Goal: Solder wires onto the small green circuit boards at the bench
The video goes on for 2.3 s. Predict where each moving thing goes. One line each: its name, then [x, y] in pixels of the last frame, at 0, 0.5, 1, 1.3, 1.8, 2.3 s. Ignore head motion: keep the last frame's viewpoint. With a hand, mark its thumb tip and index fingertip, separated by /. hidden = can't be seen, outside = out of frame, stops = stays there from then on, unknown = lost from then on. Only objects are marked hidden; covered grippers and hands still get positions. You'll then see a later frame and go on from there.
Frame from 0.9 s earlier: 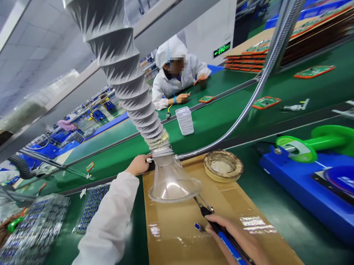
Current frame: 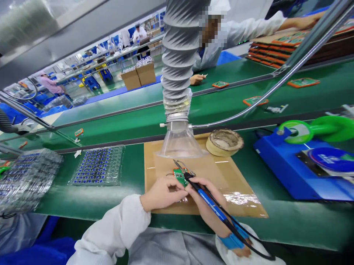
blue and black soldering iron: [205, 196] [197, 192] [220, 199] [216, 197] [216, 198] [218, 199]
left hand: [188, 194]/[186, 196] [173, 176]/[172, 181] stops
right hand: [189, 187]/[190, 181] [185, 182]/[186, 175] [204, 192]/[203, 189] [201, 189]/[199, 187] [200, 190]/[199, 188] [202, 191]/[201, 190]

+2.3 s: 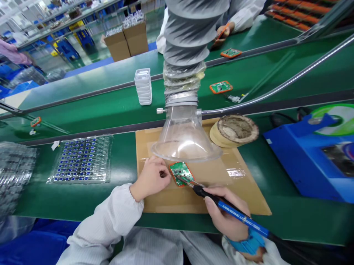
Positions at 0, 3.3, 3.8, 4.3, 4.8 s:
blue and black soldering iron: [226, 207] hidden hidden [199, 189] [208, 194]
green circuit board in orange case: [181, 174] [85, 109] stops
green circuit board in orange case: [221, 87] hidden hidden [166, 195] [182, 179]
left hand: [168, 175]/[167, 181] [88, 154]/[91, 148] [91, 148]/[93, 147] [138, 164]/[141, 164] [179, 187]/[177, 190]

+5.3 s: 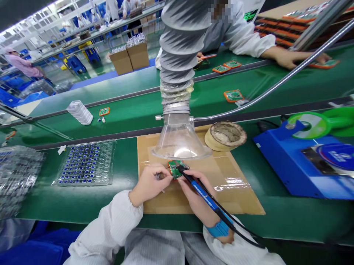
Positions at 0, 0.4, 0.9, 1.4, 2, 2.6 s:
blue and black soldering iron: [199, 189] [218, 195] [213, 195] [211, 196] [213, 196] [214, 197]
left hand: [171, 176]/[170, 180] [165, 170]/[164, 175] stops
right hand: [181, 179]/[185, 173] [200, 185]/[199, 181] [195, 185]/[194, 182] stops

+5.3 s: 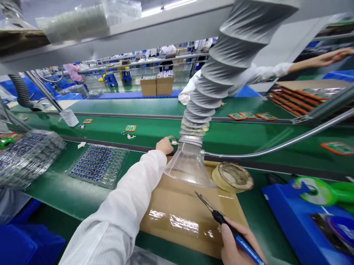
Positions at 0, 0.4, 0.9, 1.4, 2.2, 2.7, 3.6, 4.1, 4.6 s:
blue and black soldering iron: [237, 236] [233, 236] [196, 226] [196, 223] [196, 220] [210, 229] [225, 240] [216, 234] [215, 235]
green circuit board in orange case: [173, 140] [155, 184] [173, 211] [175, 207] [177, 200] [183, 200] stops
left hand: [173, 148]/[172, 145] [151, 177]/[156, 178] [173, 200]/[176, 198] [109, 154]/[112, 153] [163, 185]/[160, 186] [182, 212]/[181, 216] [168, 200]/[166, 203] stops
right hand: [222, 223]/[224, 222] [217, 220]/[218, 219] [186, 219]/[186, 206] unknown

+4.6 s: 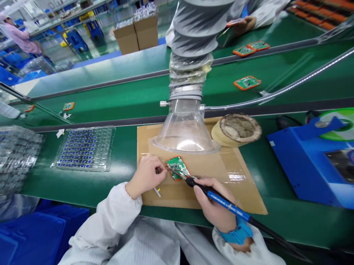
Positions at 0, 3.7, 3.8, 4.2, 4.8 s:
blue and black soldering iron: [216, 197] [192, 186] [193, 187] [194, 188] [202, 190]
green circuit board in orange case: [177, 168] [81, 103] stops
green circuit board in orange case: [247, 82] [177, 165] [177, 166] [176, 167] [174, 166]
left hand: [164, 171]/[163, 175] [91, 144]/[93, 142] [90, 143]/[91, 143] [120, 150]/[120, 153] [176, 180]/[174, 183]
right hand: [195, 185]/[196, 184] [184, 183]/[181, 171] [185, 183]/[182, 170] [185, 185]/[185, 171] [178, 178]/[184, 170]

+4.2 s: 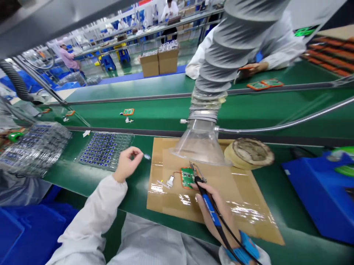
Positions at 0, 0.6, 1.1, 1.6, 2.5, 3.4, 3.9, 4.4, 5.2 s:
blue and black soldering iron: [206, 199] [215, 200] [225, 205] [223, 205] [220, 200] [224, 209] [224, 208] [226, 209] [240, 215]
left hand: [141, 153]/[140, 156] [190, 188]/[187, 191] [178, 174]/[176, 179] [183, 179]/[181, 183] [182, 175]/[180, 179] [177, 174]/[177, 177] stops
right hand: [197, 196]/[198, 183] [193, 185]/[199, 179] [206, 190]/[209, 184] [204, 187]/[207, 182] [198, 183]/[204, 178] [205, 193]/[205, 191] [205, 193]/[206, 191] [206, 194]/[207, 191] [219, 196]/[220, 194]

